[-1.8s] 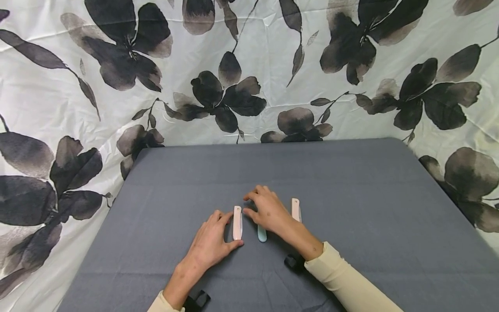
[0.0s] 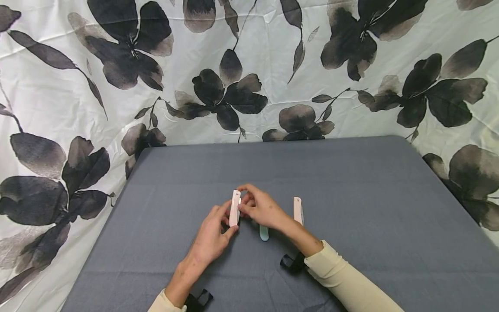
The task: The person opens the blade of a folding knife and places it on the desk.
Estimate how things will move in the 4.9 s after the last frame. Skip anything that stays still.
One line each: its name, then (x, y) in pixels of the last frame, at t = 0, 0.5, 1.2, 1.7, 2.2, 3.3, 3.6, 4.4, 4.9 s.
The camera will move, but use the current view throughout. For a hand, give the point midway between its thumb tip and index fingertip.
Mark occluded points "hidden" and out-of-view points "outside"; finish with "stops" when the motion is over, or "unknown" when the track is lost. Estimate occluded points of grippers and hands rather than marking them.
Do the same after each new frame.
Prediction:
left hand: (240, 215) (242, 214) (238, 204) (237, 205) (236, 207) (235, 206) (235, 207) stops
right hand: (242, 199) (243, 198) (240, 200) (240, 201) (241, 203) (245, 208) (245, 210) (247, 210) (249, 209)

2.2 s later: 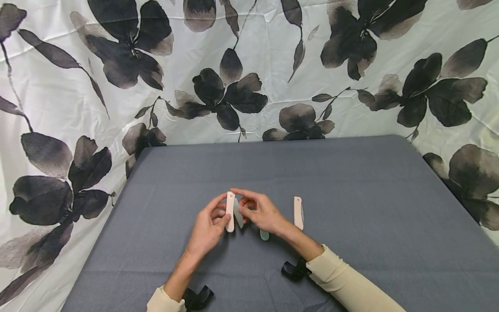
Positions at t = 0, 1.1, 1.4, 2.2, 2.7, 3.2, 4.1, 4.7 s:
right hand: (240, 201) (244, 206) (244, 208) (245, 208) (248, 207) (249, 206) (251, 208) (254, 207)

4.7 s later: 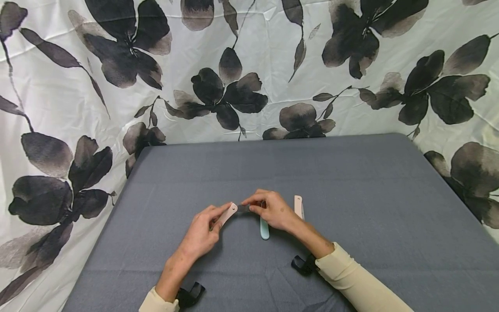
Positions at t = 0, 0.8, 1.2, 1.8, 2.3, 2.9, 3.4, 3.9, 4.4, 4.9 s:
pink folding knife: (230, 211) (231, 216) (230, 219) (229, 222) (232, 219) (235, 211) (235, 211) (232, 215) (228, 216) (226, 217)
left hand: (232, 214) (230, 218) (228, 221) (228, 223) (230, 223) (235, 222) (237, 227) (236, 232) (232, 231) (230, 233)
right hand: (251, 208) (252, 209) (250, 211) (248, 214) (249, 204) (250, 189) (248, 185) (245, 190) (240, 193) (238, 197)

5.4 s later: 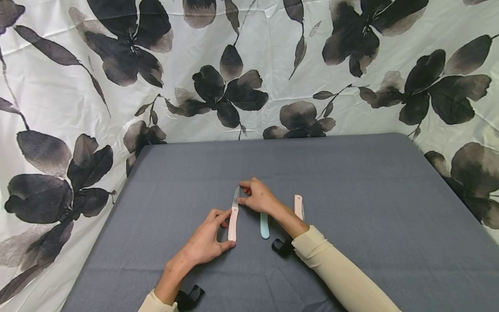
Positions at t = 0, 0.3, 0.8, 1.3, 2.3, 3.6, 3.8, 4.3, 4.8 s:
light blue folding knife: (264, 221) (264, 221) (264, 221) (264, 221) (265, 219) (259, 201) stops
left hand: (240, 227) (244, 224) (259, 224) (263, 223) (272, 223) (265, 207) (265, 205) (262, 196) (263, 197)
right hand: (244, 192) (248, 194) (264, 194) (266, 200) (269, 204) (266, 190) (266, 189) (268, 193) (268, 196)

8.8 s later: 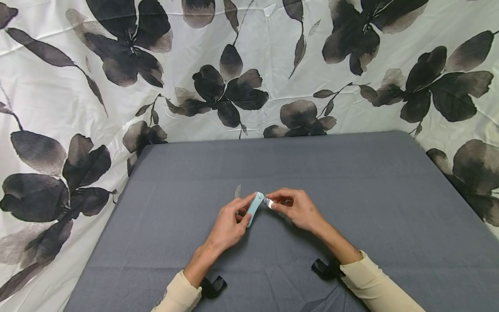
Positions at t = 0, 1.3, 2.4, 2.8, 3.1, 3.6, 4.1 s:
light blue folding knife: (256, 205) (258, 202) (260, 207) (261, 206) (262, 207) (264, 208) (266, 209)

